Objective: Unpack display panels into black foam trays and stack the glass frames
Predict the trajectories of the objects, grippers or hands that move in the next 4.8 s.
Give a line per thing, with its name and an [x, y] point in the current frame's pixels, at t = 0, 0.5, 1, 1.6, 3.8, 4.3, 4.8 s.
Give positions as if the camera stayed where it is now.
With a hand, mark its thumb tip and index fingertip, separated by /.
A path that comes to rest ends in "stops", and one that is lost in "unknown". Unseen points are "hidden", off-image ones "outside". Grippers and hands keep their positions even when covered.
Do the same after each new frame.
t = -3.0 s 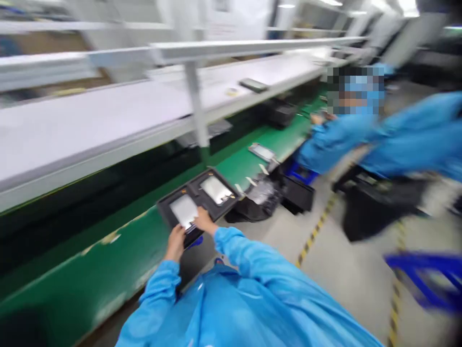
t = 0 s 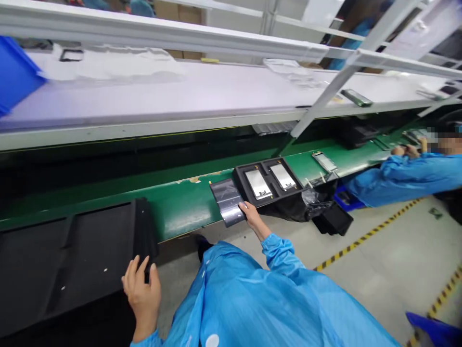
glossy black display panel: [228, 201] [303, 185] [301, 167] [293, 170] hidden hidden hidden
left hand: [153, 267]/[149, 256] [194, 252]/[190, 246] [240, 225]/[234, 222] [233, 232]/[228, 227] [102, 262]/[105, 266] [77, 292]/[82, 285] outside/[84, 334]
right hand: [238, 204]/[238, 207] [291, 189]/[289, 192] [292, 176]/[290, 178] [276, 185]/[278, 176] [41, 160]/[46, 158] outside unknown

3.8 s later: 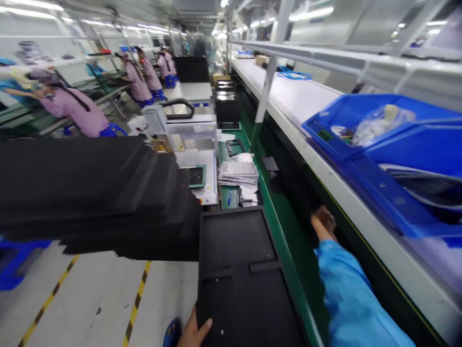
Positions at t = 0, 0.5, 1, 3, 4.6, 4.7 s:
black foam tray: [297, 196] [177, 143] [13, 161] [102, 156] stops
glossy black display panel: hidden hidden hidden hidden [236, 268] [233, 288]
silver-backed display panel: [270, 164] [270, 164] [270, 164] [270, 164] [292, 209] [283, 253]
left hand: [214, 320]/[212, 299] [188, 341]/[200, 301] [143, 332]/[159, 316] [213, 261]/[208, 248] [231, 256]/[232, 259] [229, 264]/[230, 272]
right hand: [319, 215]/[321, 213] [243, 236]/[240, 203] [92, 181]/[58, 156] unknown

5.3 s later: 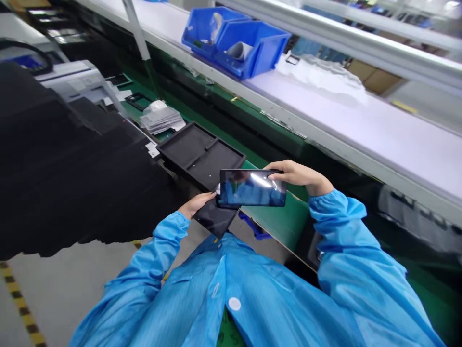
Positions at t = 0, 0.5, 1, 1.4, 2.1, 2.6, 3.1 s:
glossy black display panel: [215, 216] [264, 222] [311, 298] [314, 286] [318, 269] [297, 247] [293, 239]
silver-backed display panel: [253, 188] [333, 273] outside [408, 341] [405, 322] [421, 312] [364, 254]
left hand: [218, 194]/[220, 198] [260, 229]/[261, 220] [317, 283]/[314, 278] [343, 287]/[341, 290] [324, 272]/[311, 263] [300, 246]/[291, 242] [292, 237]/[288, 234]
right hand: [270, 178]/[262, 175] [334, 247]/[323, 247] [373, 295]/[386, 311] [382, 295]/[381, 309] [373, 311]/[364, 304] [399, 309]/[392, 302] [337, 256]/[344, 246]

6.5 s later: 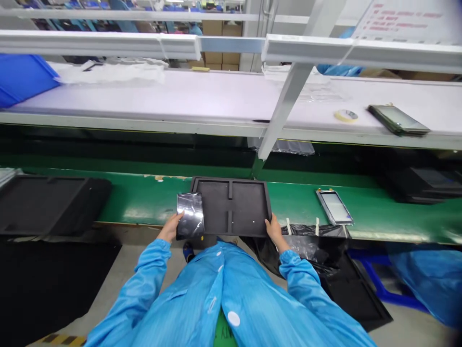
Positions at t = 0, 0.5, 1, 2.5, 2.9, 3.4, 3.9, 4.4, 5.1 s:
glossy black display panel: [190, 215] [185, 210] [185, 209] [237, 225] [244, 202] [242, 200] [241, 200] [244, 207] [244, 207]
black two-slot foam tray: [230, 206] [222, 202] [221, 202] [221, 207] stops
left hand: [186, 212]/[186, 214] [182, 206]/[182, 207] [182, 208]/[182, 207] [230, 222]/[236, 216] [233, 212]/[231, 204] [238, 215]/[237, 208] [241, 215]/[241, 209] [205, 228]/[207, 223] [148, 248]/[156, 245]

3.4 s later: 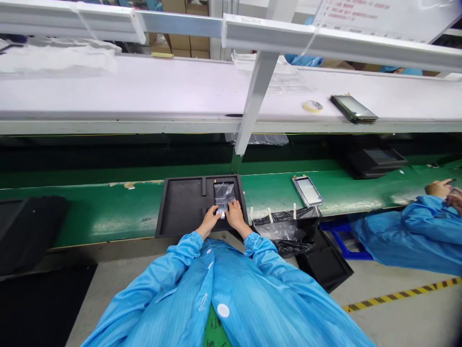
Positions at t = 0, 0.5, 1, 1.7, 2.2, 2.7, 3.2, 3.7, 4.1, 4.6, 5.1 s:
clear glass frame: [308, 191] [308, 191] [308, 191] [308, 191] [308, 191] [308, 191] [308, 191] [308, 195] [310, 194] [323, 196] [318, 221]
left hand: [221, 213]/[220, 206] [224, 213]/[224, 207] [187, 234]/[188, 227] [122, 268]/[133, 262] [192, 285]/[195, 274] [272, 287]/[266, 279] [295, 248]/[288, 246] [308, 246]/[297, 247] [331, 246]/[317, 246] [326, 233]/[314, 230] [331, 229]/[317, 221]
right hand: [227, 211]/[229, 202] [230, 212]/[229, 205] [210, 219]/[209, 210] [154, 276]/[152, 264] [200, 299]/[197, 281] [269, 296]/[262, 281] [314, 229]/[307, 218] [311, 205]/[302, 200] [314, 207]/[304, 201] [340, 198]/[332, 197] [330, 240]/[334, 221]

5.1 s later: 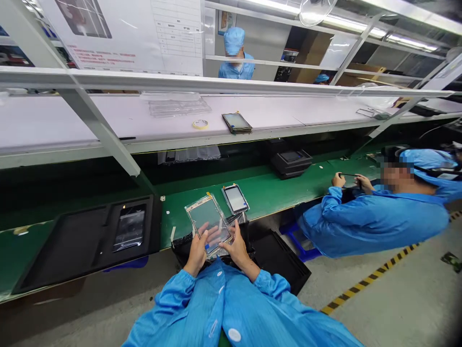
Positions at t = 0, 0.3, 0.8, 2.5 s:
clear glass frame: [209, 224] [210, 236] [207, 249] [206, 263]
left hand: [208, 230]/[208, 224] [205, 238]/[208, 231] [203, 248]/[209, 241] [202, 269]/[205, 267]
right hand: [220, 241]/[232, 221] [213, 262]/[215, 260] [210, 282]/[210, 270] [216, 257]/[216, 250]

